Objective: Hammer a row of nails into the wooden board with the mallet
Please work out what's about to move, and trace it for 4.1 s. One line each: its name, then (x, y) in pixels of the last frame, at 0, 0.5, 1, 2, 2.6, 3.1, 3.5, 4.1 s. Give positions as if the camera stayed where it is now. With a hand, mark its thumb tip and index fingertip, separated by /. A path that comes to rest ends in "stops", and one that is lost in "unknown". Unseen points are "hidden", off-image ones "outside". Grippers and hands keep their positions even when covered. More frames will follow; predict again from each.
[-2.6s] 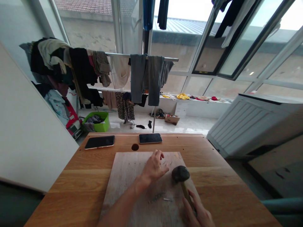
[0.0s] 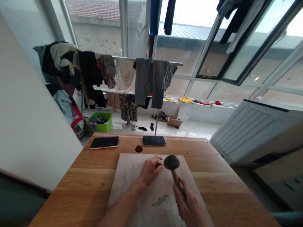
black rubber mallet: (174, 173) (171, 172) (179, 181) (181, 185) (181, 185) (181, 185) (174, 176) (164, 172)
small steel nail: hidden hidden hidden (156, 178) (155, 164) stops
left hand: (162, 166)/(164, 161) (161, 167)/(166, 163) (163, 169)/(164, 161) (154, 181)/(156, 183) (153, 165)/(155, 169) (156, 167)/(157, 168) (155, 166)/(156, 167) (153, 167)/(154, 169)
right hand: (175, 184)/(172, 178) (172, 184)/(170, 178) (180, 195)/(178, 187) (183, 201)/(180, 192) (183, 200)/(180, 191) (183, 202)/(181, 192) (176, 189)/(174, 183) (165, 184)/(164, 177)

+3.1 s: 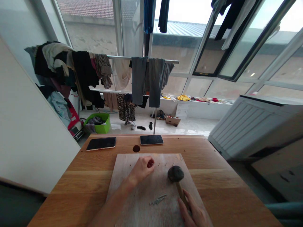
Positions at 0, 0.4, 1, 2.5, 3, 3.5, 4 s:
black rubber mallet: (178, 183) (171, 175) (161, 172) (176, 184) (170, 179) (163, 174) (156, 168)
small steel nail: hidden hidden hidden (150, 172) (146, 162) stops
left hand: (153, 167)/(155, 168) (153, 165)/(154, 167) (151, 166)/(152, 169) (150, 176)/(152, 176) (146, 164)/(147, 163) (146, 166)/(147, 165) (144, 166)/(146, 166)
right hand: (180, 200)/(179, 191) (173, 187)/(171, 182) (162, 183)/(162, 176) (179, 199)/(176, 191) unknown

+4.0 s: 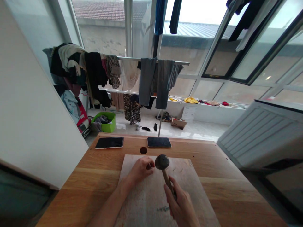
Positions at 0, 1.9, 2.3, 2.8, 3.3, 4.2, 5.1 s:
black rubber mallet: (165, 172) hidden (177, 185) (177, 185) (172, 181) (156, 172) (183, 189)
small steel nail: hidden (153, 181) (149, 165) (150, 167) stops
left hand: (152, 169)/(154, 169) (149, 186)/(151, 187) (146, 168)/(149, 170) (147, 169)/(150, 170) (148, 169)/(150, 169) (147, 169)/(146, 171) (166, 214)/(165, 205)

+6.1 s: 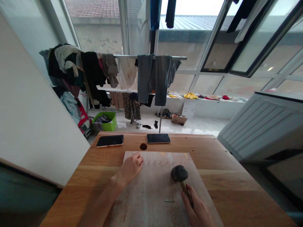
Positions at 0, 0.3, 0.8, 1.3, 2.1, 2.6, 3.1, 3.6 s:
black rubber mallet: (182, 182) (182, 181) (156, 165) (153, 166) (179, 184) (179, 183) (179, 183) (160, 171)
left hand: (141, 163)/(143, 166) (144, 163)/(146, 164) (143, 163)/(144, 164) (142, 164)/(143, 166) (173, 208)/(173, 199) (133, 167)/(135, 168) (137, 163)/(139, 164) (137, 163)/(139, 164)
right hand: (183, 192)/(181, 186) (182, 191)/(180, 186) (154, 172)/(152, 170) (153, 175)/(151, 171) (179, 195)/(176, 189) (180, 195)/(177, 189) (179, 195)/(176, 189) (159, 180)/(157, 176)

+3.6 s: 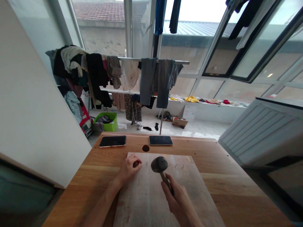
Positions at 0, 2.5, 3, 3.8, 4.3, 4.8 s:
black rubber mallet: (162, 173) (186, 193) stops
pale wooden board: (161, 189) (216, 189) (185, 189) (157, 184) stops
small steel nail: (141, 163) (187, 160) (187, 160) (137, 161) hidden hidden
left hand: (140, 164)/(142, 165) (193, 225)/(191, 197) (152, 212)/(152, 198) (139, 164)/(137, 157) (139, 154)/(137, 152) (145, 154)/(144, 153)

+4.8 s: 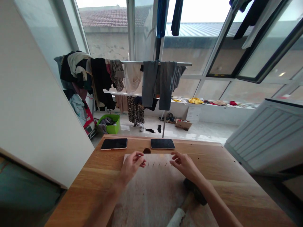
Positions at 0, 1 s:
left hand: (145, 158)/(145, 157) (155, 163)/(156, 166)
right hand: (172, 160)/(171, 157) (162, 163)/(159, 165)

